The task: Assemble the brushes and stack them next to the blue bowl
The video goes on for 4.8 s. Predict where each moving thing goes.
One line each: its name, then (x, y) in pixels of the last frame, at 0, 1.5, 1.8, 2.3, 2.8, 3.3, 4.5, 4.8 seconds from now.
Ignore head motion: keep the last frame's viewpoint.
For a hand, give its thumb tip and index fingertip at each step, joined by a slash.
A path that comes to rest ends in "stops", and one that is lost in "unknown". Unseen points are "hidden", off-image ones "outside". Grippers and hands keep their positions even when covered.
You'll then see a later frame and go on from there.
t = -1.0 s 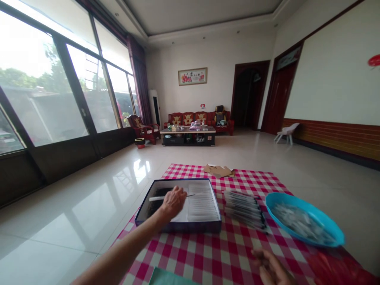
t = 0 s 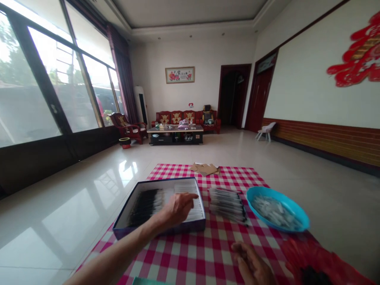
translucent pen barrel: (181, 199) (231, 250) (231, 258) (230, 250) (235, 252) (231, 256) (211, 252) (215, 244)
clear pen cap: hidden (240, 248) (241, 255) (239, 249) (245, 247) (264, 242) (269, 207) hidden
left hand: (190, 202)/(197, 199) (231, 250)/(230, 257) (235, 258)/(229, 269) (232, 250)/(232, 258) (238, 254)/(233, 261) (234, 254)/(233, 273) (214, 255)/(219, 258) (211, 246)/(218, 242)
right hand: (238, 255)/(235, 246) (246, 245)/(241, 242) (248, 251)/(240, 246) (244, 244)/(240, 247) (250, 246)/(240, 239) (273, 242)/(265, 241) (271, 213)/(266, 207) (231, 247)/(223, 238)

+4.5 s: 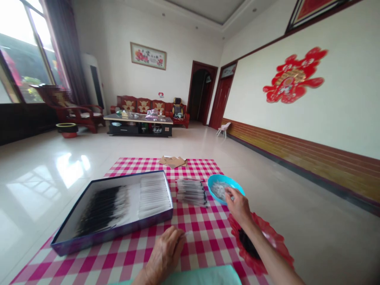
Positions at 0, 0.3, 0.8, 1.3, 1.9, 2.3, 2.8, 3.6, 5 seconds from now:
translucent pen barrel: (180, 236) (184, 228) (154, 175) hidden hidden hidden hidden hidden hidden
translucent pen barrel: hidden hidden hidden (195, 204) (195, 204) (197, 207) (188, 216) (181, 227) (178, 228)
small black pen end plug: hidden hidden hidden hidden hidden hidden (184, 199) (198, 225) (197, 225)
clear pen cap: hidden hidden hidden hidden hidden hidden (193, 236) (164, 229) (160, 230)
left hand: (182, 237)/(187, 238) (180, 231)/(186, 226) (158, 179)/(159, 179) (169, 181)/(171, 178) (202, 216)/(205, 215) (198, 215)/(199, 219) (191, 212)/(191, 213) (191, 226)/(193, 229) (189, 226)/(190, 229)
right hand: (226, 194)/(223, 190) (197, 227)/(190, 221) (195, 230)/(188, 225) (197, 229)/(190, 225) (214, 220)/(210, 212) (220, 218)/(216, 210) (210, 222)/(201, 219) (202, 223)/(198, 225) (200, 226)/(198, 217)

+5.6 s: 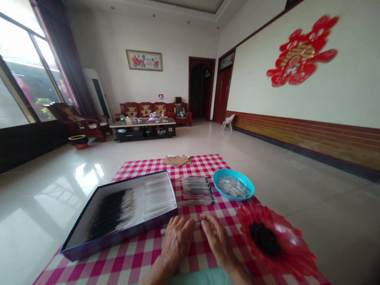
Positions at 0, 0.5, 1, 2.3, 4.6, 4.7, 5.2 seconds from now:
translucent pen barrel: (182, 227) (182, 228) (181, 229) (177, 233) (112, 192) (126, 206) (182, 235)
small black pen end plug: (201, 222) (202, 220) (241, 211) hidden hidden hidden hidden
clear pen cap: (163, 231) (163, 232) (164, 234) (160, 239) (94, 197) (110, 211) (165, 239)
left hand: (193, 226)/(195, 228) (191, 226)/(193, 229) (194, 227)/(197, 225) (193, 230)/(198, 222) (137, 187)/(136, 189) (154, 197)/(153, 199) (200, 236)/(202, 238)
right hand: (205, 222)/(202, 217) (207, 223)/(203, 218) (246, 217)/(241, 214) (239, 213)/(234, 213) unknown

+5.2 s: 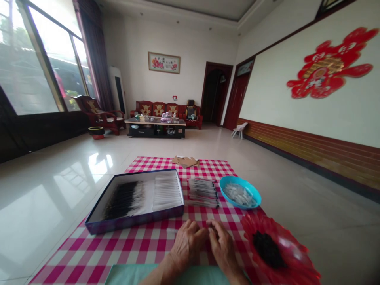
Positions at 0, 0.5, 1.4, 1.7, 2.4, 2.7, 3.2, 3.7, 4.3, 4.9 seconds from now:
translucent pen barrel: (187, 230) (190, 228) (196, 225) (197, 224) (202, 225) (199, 227) (197, 233) (196, 227) (202, 229) (189, 238)
clear pen cap: (170, 230) hidden hidden (204, 221) (210, 220) (206, 224) (205, 227) (203, 225) (211, 225) (198, 240)
left hand: (203, 234)/(205, 237) (205, 237)/(214, 234) (196, 224)/(198, 225) (198, 224)/(199, 229) (203, 225)/(202, 233) (198, 228)/(202, 227) (202, 232)/(198, 243) (195, 227)/(196, 234) (203, 229)/(201, 242) (192, 238)/(190, 240)

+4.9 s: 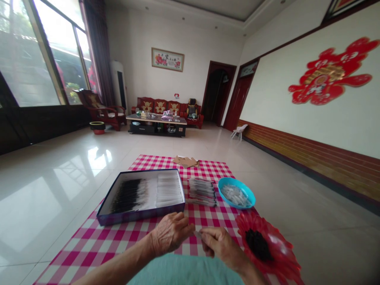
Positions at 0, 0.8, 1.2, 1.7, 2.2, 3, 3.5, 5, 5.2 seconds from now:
translucent pen barrel: (190, 232) (188, 237) (190, 243) (188, 236) (154, 193) hidden hidden hidden hidden
clear pen cap: (198, 234) (258, 221) (243, 196) hidden hidden hidden hidden hidden hidden
translucent pen barrel: hidden hidden hidden hidden hidden (204, 203) (204, 203) (183, 222) (185, 224)
small black pen end plug: hidden hidden hidden hidden hidden (216, 205) (217, 205) (200, 219) (201, 221)
left hand: (193, 232)/(191, 234) (191, 236)/(185, 249) (192, 242)/(186, 256) (188, 239)/(187, 245) (161, 194)/(164, 192) (181, 180)/(184, 180) (203, 216)/(207, 213) (193, 222)/(193, 225) (196, 223)/(196, 227)
right hand: (201, 234)/(201, 248) (260, 225)/(255, 220) (244, 199)/(240, 197) (215, 200)/(212, 196) (204, 216)/(201, 212) (209, 214)/(206, 210) (221, 212)/(219, 207) (202, 215)/(202, 225) (204, 217)/(204, 227)

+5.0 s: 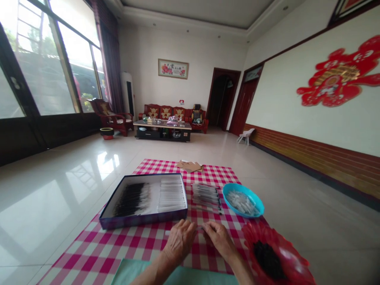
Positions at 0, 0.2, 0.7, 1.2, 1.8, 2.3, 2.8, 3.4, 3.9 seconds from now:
small black pen end plug: (202, 227) (204, 229) (203, 233) (203, 233) (203, 235) (203, 234) (205, 231) (241, 228) hidden
right hand: (204, 223)/(205, 234) (207, 225)/(206, 236) (206, 234)/(205, 232) (207, 232)/(205, 231) (206, 232)/(203, 233) (206, 231)/(203, 232) (209, 233)/(207, 229) (246, 231)/(240, 225) (233, 232)/(228, 226)

